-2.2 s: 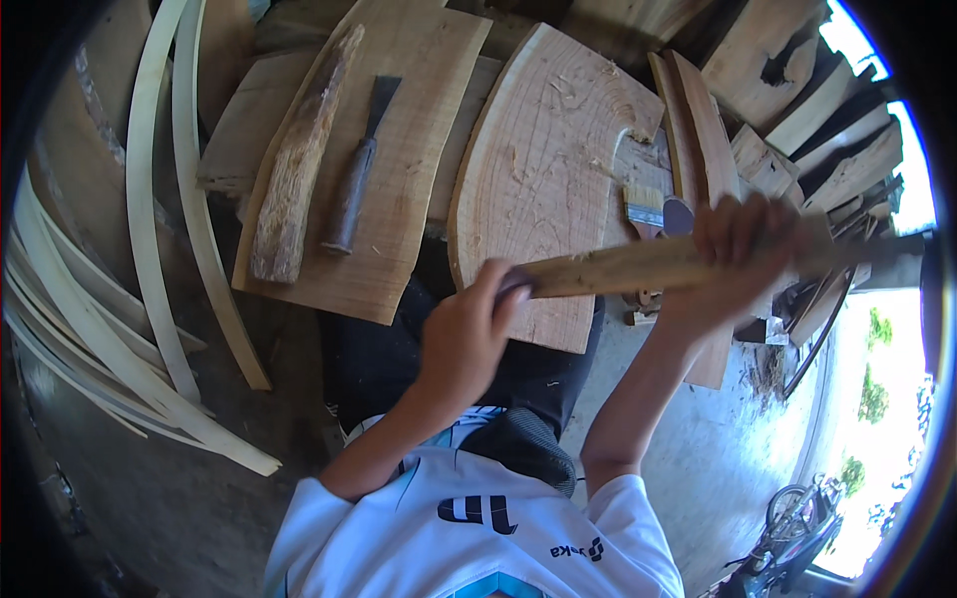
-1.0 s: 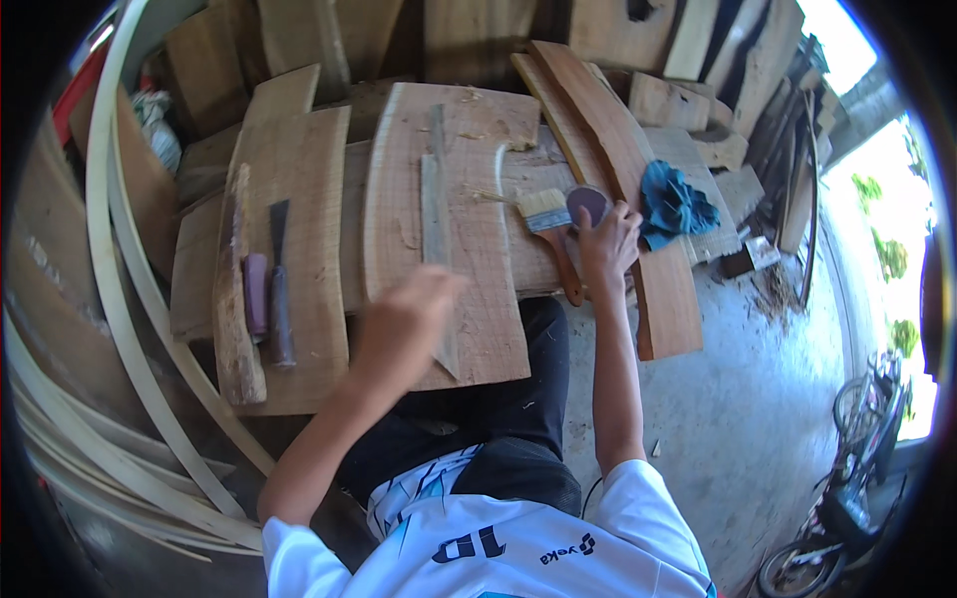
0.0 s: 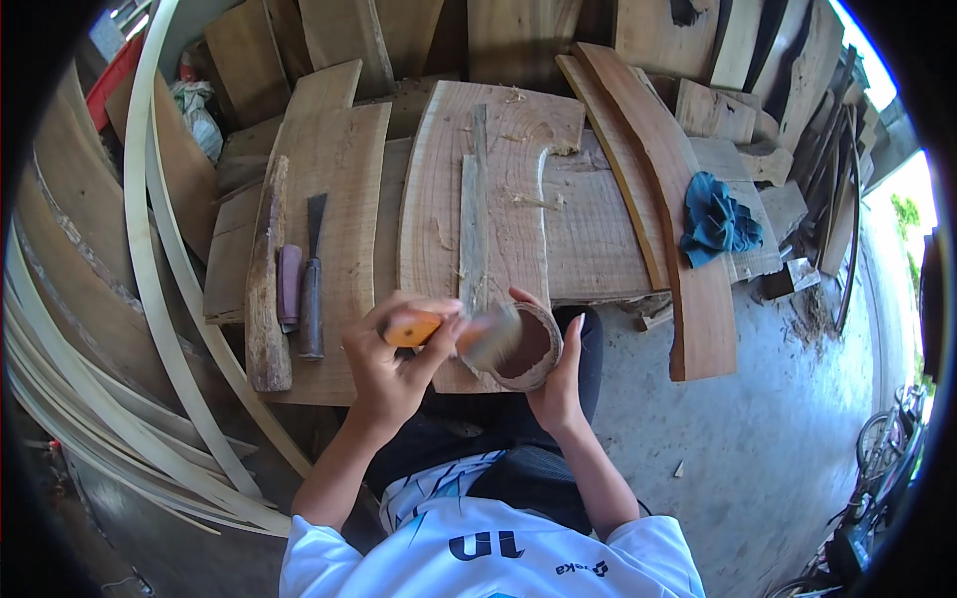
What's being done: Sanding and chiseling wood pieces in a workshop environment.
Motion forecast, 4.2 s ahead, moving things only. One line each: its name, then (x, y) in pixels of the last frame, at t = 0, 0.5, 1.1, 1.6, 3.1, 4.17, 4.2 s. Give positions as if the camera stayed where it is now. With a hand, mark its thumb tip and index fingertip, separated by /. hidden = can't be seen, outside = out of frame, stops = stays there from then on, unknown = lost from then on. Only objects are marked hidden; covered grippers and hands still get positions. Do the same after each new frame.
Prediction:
paintbrush with orange handle: (452, 332) (504, 272) (529, 208) (534, 168) (448, 87) (436, 201) (428, 183)
round sanding disc: (520, 347) (593, 349) (607, 373) (614, 380) (584, 389) (592, 265) (591, 261)
left hand: (477, 337)/(470, 322) (524, 244)/(508, 244) (541, 179)/(534, 183) (546, 122)/(532, 136) (476, 88)/(458, 95) (451, 190)/(441, 188) (452, 195)/(441, 195)
right hand: (587, 313)/(519, 293) (640, 329)/(592, 310) (649, 357)/(607, 338) (655, 367)/(617, 349) (618, 372)/(588, 355) (616, 236)/(576, 234) (615, 230)/(576, 230)

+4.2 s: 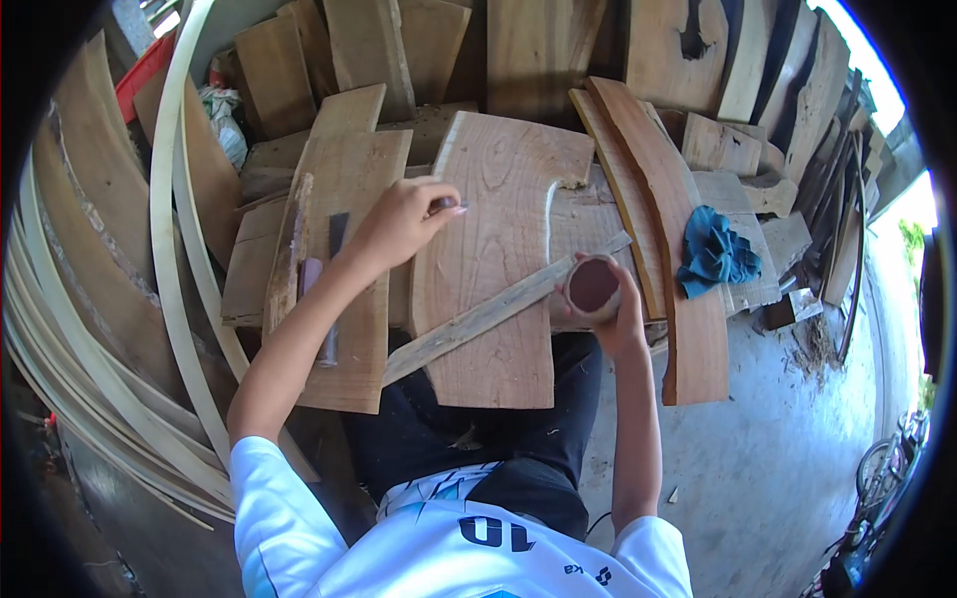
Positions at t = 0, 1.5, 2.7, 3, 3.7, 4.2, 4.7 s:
thin pointed wooden strip: (504, 305) (741, 263) (641, 243) (661, 261) stops
paintbrush with orange handle: (446, 209) (438, 332) (494, 389) (467, 361) (425, 464) (404, 466) (418, 506)
round sanding disc: (592, 289) (821, 287) (690, 321) (617, 351) (460, 278) (480, 302) (599, 261)
left hand: (467, 222)/(457, 221) (456, 315)/(449, 328) (503, 385)/(502, 373) (479, 350)/(472, 342) (414, 454)/(415, 457) (459, 466)/(446, 464) (462, 548)/(457, 517)
right hand: (615, 261)/(580, 260) (857, 288)/(846, 244) (712, 296)/(683, 286) (659, 320)/(610, 306) (445, 284)/(441, 245) (471, 315)/(465, 277) (558, 309)/(565, 296)

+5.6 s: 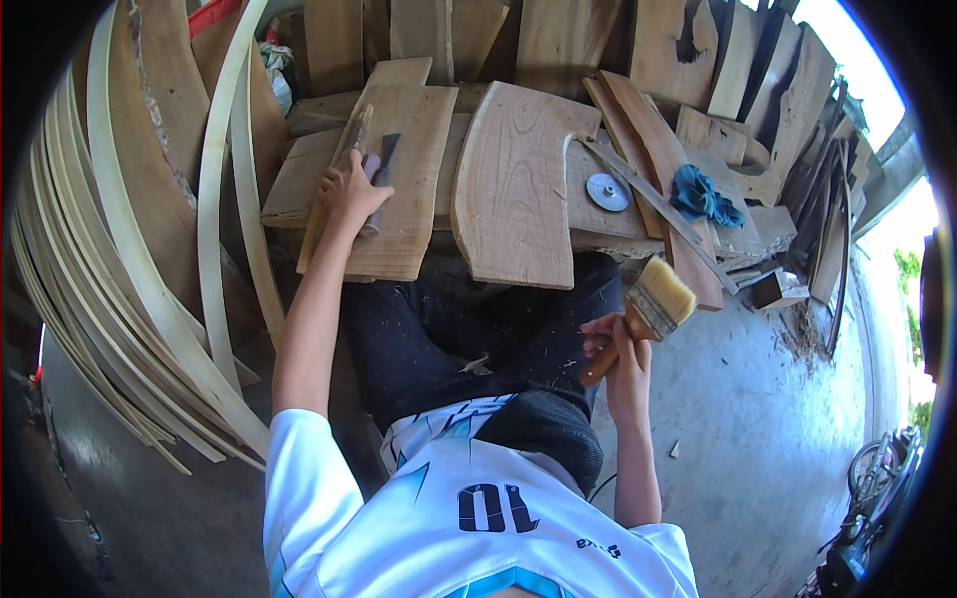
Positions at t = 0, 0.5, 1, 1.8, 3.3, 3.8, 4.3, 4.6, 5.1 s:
purple sandpaper roll: (369, 167) (307, 239) (309, 384) hidden hidden hidden hidden hidden hidden
metal chisel: (380, 185) (317, 253) (322, 401) hidden hidden hidden hidden hidden hidden
rough wooden club: (347, 161) (300, 243) (322, 407) hidden hidden hidden hidden hidden hidden
paintbrush with orange handle: (641, 317) (636, 385) (609, 397) (603, 362) (603, 362) (603, 362) hidden hidden hidden
round sanding disc: (607, 191) (607, 191) (607, 191) (607, 191) (644, 300) (611, 399) (605, 392) hidden hidden
blue cloth rag: (703, 197) (703, 197) (703, 197) (701, 199) (653, 396) stops
long notched brown board: (395, 167) (395, 167) (395, 167) (395, 167) (395, 167) (395, 167) (395, 167) (395, 167) (359, 163)
left hand: (388, 195)/(355, 154) (326, 254)/(286, 216) (326, 389)/(294, 375) (350, 374)/(339, 360) (639, 328)/(642, 301) (543, 314)/(543, 301) (498, 345)/(499, 320) (342, 282)/(375, 278) (295, 245)/(300, 252)
right hand: (624, 320)/(605, 322) (630, 379)/(618, 385) (594, 399)/(596, 406) (701, 193)/(721, 204) (659, 340)/(634, 324) (622, 391)/(619, 392) (618, 399)/(628, 390) (608, 329)/(610, 319) (535, 267)/(535, 267)

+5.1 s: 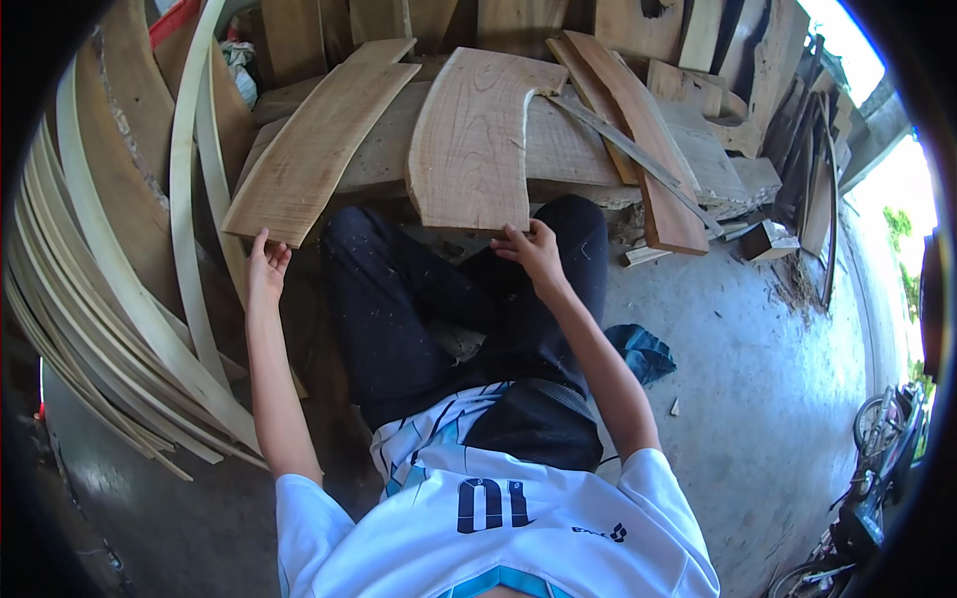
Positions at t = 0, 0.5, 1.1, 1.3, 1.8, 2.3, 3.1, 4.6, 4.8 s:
thin pointed wooden strip: (640, 158) (640, 158) (640, 158) (640, 158) (640, 158) (659, 133) (687, 142) (652, 111) (623, 86)
long notched brown board: (323, 142) (322, 139) (302, 180) (290, 174) (285, 171) (304, 150) stops
wide curved reddish wood slab: (473, 138) (473, 138) (473, 138) (473, 138) (473, 138) (474, 133) (468, 143) (490, 166) (492, 160)
left hand: (265, 229)/(271, 236) (276, 207)/(274, 224) (255, 262)/(261, 275) (250, 264)/(257, 279) (243, 280)/(244, 294) (459, 143)/(418, 134) (443, 195)/(391, 196) (482, 251)/(468, 260) (473, 276)/(482, 292)
right hand: (506, 225)/(507, 226) (505, 223)/(508, 226) (515, 228)/(514, 232) (512, 224)/(509, 226) (668, 161)/(686, 149) (673, 185)/(690, 197) (672, 179)/(680, 200) (643, 121)/(663, 131) (620, 122)/(644, 128)

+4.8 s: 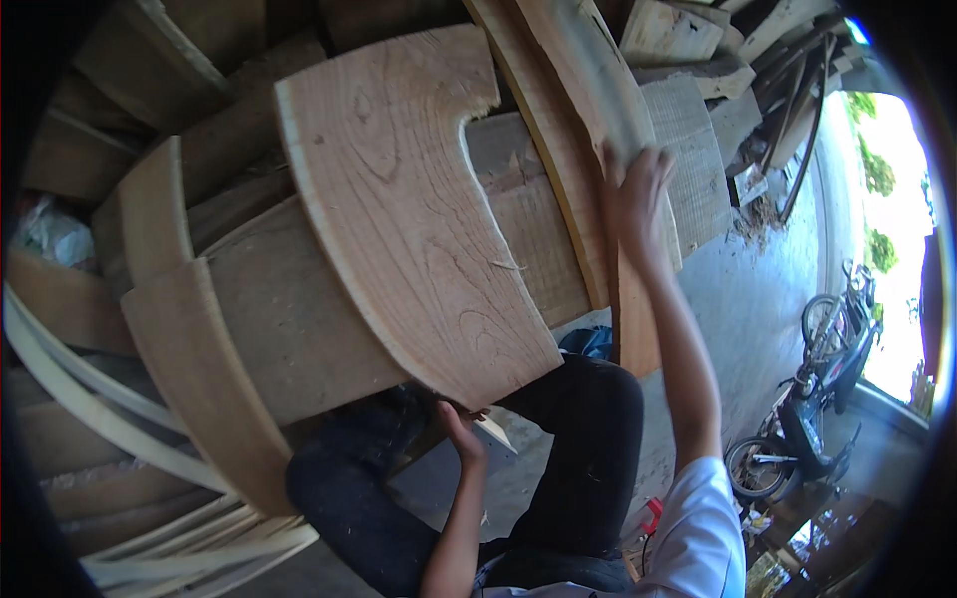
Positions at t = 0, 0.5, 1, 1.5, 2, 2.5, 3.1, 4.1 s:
thin pointed wooden strip: (610, 97) (280, 332) (284, 389) (284, 389) (284, 389) hidden hidden hidden
long rough-edged plank: hidden hidden hidden (815, 135) (815, 135) (815, 135) (815, 135) (802, 102)
left hand: (443, 404)/(451, 393) (344, 452)/(357, 427) (370, 482)/(355, 483) (398, 404)/(387, 407) (752, 452)/(727, 443) (784, 423)/(767, 406) (786, 237)/(777, 242) (804, 78)/(789, 69)
right hand: (595, 159)/(629, 159) (349, 435)/(362, 416) (741, 457)/(729, 449) (641, 540)/(622, 545) (717, 490)/(703, 487) (758, 443)/(746, 447) (822, 349)/(813, 356) (841, 279)/(835, 283)

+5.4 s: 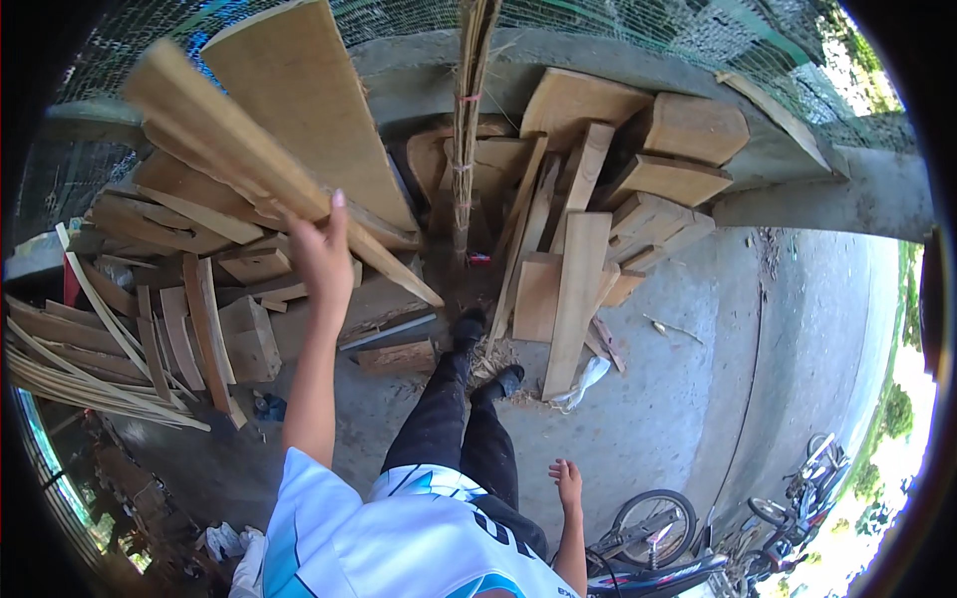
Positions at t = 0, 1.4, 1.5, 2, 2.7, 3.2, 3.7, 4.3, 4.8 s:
long rough-edged plank: (292, 191) (366, 162) stops
tied bundle of thin sticks: (468, 127) (799, 270) (809, 279) (751, 227) (757, 166) stops
small flat wooden offcut: hidden hidden hidden hidden (466, 214) (453, 227) (419, 332) (392, 496) (329, 517)
left hand: (336, 198)/(309, 190) (811, 274)/(794, 243) (845, 262)/(827, 237) (747, 245)/(730, 215) (453, 214)/(443, 192) (461, 251)/(463, 235) (408, 366)/(389, 352) (388, 507)/(392, 514) (337, 529)/(335, 530)
right hand: (562, 460)/(555, 459) (541, 468)/(534, 467) (542, 460)/(534, 459) (551, 495)/(541, 492) (586, 443)/(577, 443) (553, 441)/(546, 442) (559, 414)/(558, 412) (497, 362)/(498, 360) (322, 419)/(333, 414)

